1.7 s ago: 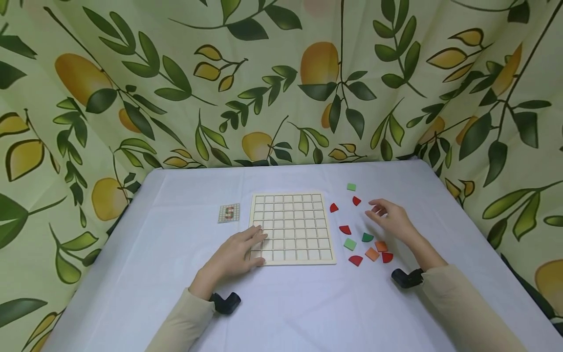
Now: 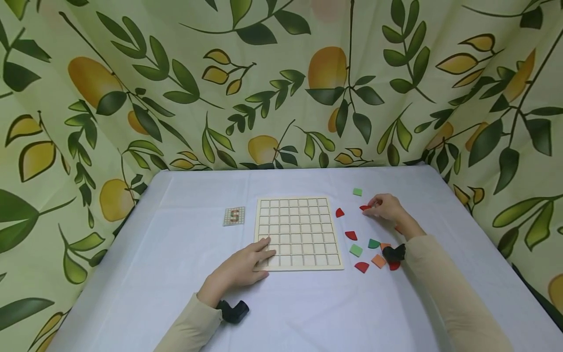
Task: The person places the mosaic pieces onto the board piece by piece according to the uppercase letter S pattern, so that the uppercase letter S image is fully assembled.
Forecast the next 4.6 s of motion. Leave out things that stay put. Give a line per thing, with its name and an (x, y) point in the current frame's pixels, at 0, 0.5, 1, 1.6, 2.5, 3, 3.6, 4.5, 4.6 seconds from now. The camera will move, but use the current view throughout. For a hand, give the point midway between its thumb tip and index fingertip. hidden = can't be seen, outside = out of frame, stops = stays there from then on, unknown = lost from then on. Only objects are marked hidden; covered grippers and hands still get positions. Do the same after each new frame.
red quarter-circle mosaic piece: (364, 207) (364, 207) (364, 209) (361, 207) (341, 208) (329, 208) (317, 209) (305, 208) (304, 209)
right hand: (371, 210) (370, 210) (369, 210) (366, 209) (345, 211) (334, 212) (320, 213) (307, 212) (306, 212)

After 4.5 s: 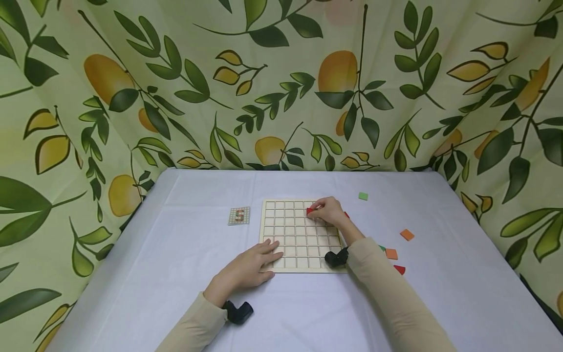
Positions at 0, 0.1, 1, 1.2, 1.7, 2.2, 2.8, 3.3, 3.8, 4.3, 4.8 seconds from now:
right hand: (313, 214) (312, 214) (312, 214) (313, 214) (319, 216) (327, 222) (347, 228) (367, 240) (383, 249) (400, 255) (400, 258)

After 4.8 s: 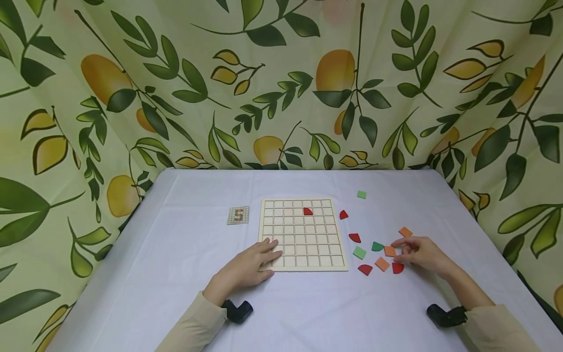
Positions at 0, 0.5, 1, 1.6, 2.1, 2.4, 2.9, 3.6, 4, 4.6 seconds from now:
orange square mosaic piece: (390, 251) (390, 252) (390, 248) (382, 240) (370, 235) (363, 234) (353, 231) (339, 226) (330, 222) (318, 218)
right hand: (398, 256) (400, 257) (399, 253) (390, 244) (378, 240) (369, 238) (360, 234) (346, 229) (338, 225) (325, 220)

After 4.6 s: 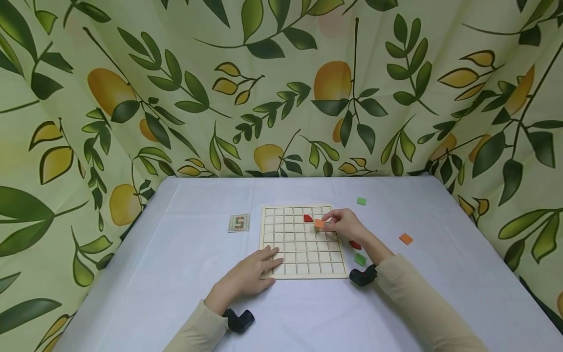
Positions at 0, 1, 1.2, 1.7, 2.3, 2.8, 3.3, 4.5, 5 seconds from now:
orange square mosaic piece: (318, 224) (304, 217) (300, 217) stops
right hand: (325, 226) (308, 220) (305, 219) (304, 219) (304, 219) (307, 219) (316, 219) (342, 217) (347, 218)

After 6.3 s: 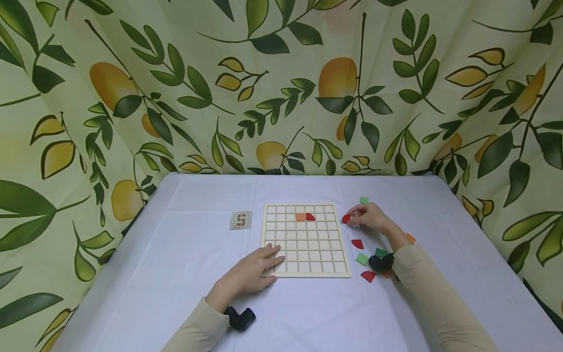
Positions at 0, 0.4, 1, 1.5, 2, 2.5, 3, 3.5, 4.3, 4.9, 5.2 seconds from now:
red quarter-circle mosaic piece: (346, 219) (341, 218) (330, 217) (320, 217) (307, 216) (298, 216) (293, 216) stops
right hand: (351, 220) (346, 219) (335, 219) (325, 219) (312, 218) (302, 218) (297, 218) (294, 218) (295, 217) (305, 216) (313, 216)

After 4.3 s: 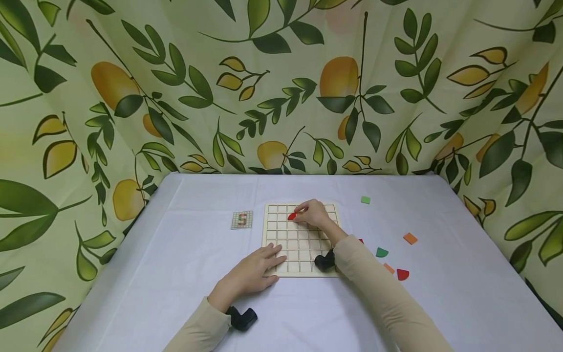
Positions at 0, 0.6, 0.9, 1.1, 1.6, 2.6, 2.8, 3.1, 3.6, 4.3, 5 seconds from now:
right hand: (296, 217) (306, 215) (314, 215) (320, 214) (337, 211) (365, 203) (371, 201) (374, 200) (373, 202) (372, 203) (365, 200)

